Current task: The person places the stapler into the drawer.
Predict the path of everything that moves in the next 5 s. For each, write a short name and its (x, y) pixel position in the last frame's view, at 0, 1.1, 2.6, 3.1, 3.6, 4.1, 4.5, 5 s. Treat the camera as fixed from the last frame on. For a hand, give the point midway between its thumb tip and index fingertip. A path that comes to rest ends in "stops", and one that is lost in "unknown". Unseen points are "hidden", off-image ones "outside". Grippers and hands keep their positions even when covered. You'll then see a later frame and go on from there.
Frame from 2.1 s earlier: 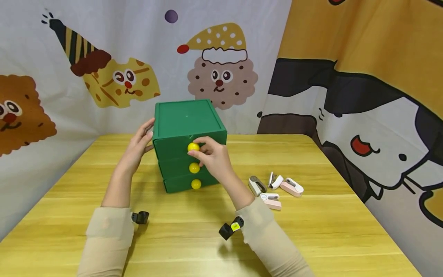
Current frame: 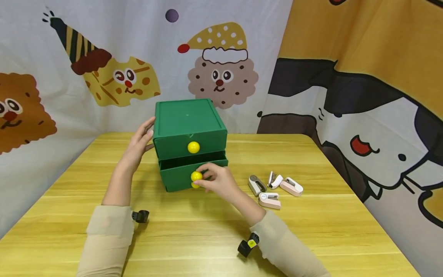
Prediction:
green drawer with yellow knob: (194, 173) (196, 187) stops
right hand: (196, 179) (202, 205) (250, 163) (254, 172) (254, 181) (252, 186) (251, 187) (251, 181)

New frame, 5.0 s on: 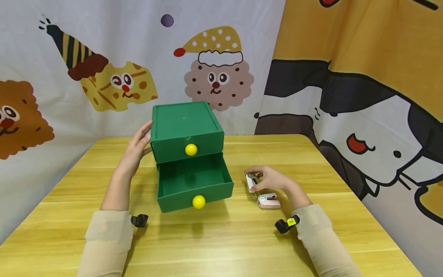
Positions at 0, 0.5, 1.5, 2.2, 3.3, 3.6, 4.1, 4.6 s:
gray and white stapler: (253, 182) (253, 172) (218, 166) (212, 177) stops
right hand: (249, 182) (249, 172) (213, 165) (211, 171) (247, 164) (258, 166) (267, 171) (269, 176)

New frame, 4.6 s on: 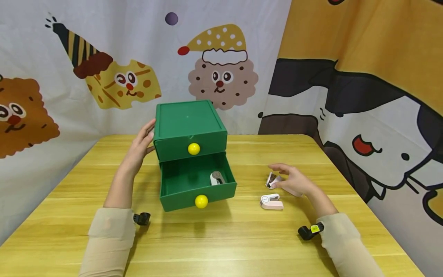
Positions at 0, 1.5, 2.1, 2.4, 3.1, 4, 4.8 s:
small white stapler: (273, 182) (274, 179) (272, 170) (266, 167) (226, 169) (198, 179) (196, 183)
right hand: (272, 177) (270, 177) (267, 169) (261, 166) (221, 167) (196, 180) (205, 171)

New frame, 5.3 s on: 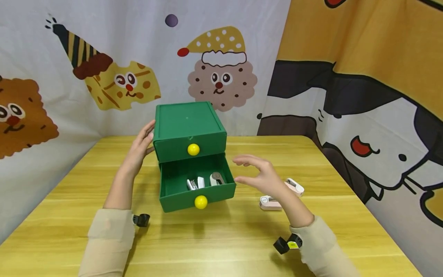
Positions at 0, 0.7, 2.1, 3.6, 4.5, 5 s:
pink and white stapler: (270, 202) (270, 202) (268, 195) (206, 171) (175, 182) (174, 184)
right hand: (235, 171) (260, 193) (267, 197) (204, 171) (174, 183) (173, 186)

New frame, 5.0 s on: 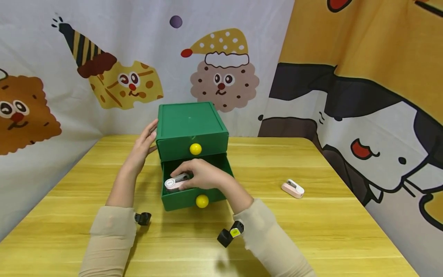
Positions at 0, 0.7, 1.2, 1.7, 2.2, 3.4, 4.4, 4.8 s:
green drawer with yellow knob: (198, 192) (198, 192) (198, 192) (198, 192) (197, 191) (193, 173) (194, 166) (194, 166)
right hand: (175, 184) (177, 178) (187, 175) (199, 189) (201, 203) (196, 178) (201, 174) (200, 184)

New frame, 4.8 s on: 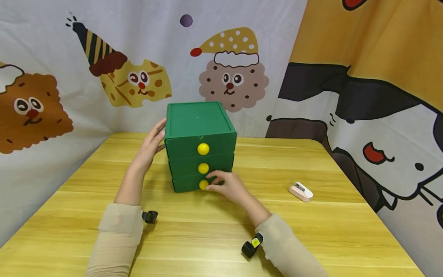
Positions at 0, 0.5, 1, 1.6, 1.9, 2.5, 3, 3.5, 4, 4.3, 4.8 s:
green drawer with yellow knob: (201, 183) (201, 184) (202, 190) (205, 197) stops
pink and white stapler: (301, 192) (301, 192) (301, 192) (301, 192) (301, 192) (301, 192) (301, 192) (301, 192) (301, 190) (297, 190) (283, 185)
right hand: (207, 184) (203, 187) (204, 197) (208, 212) (210, 212) (249, 187) (280, 182) (295, 182) (296, 185) (292, 185) (278, 181)

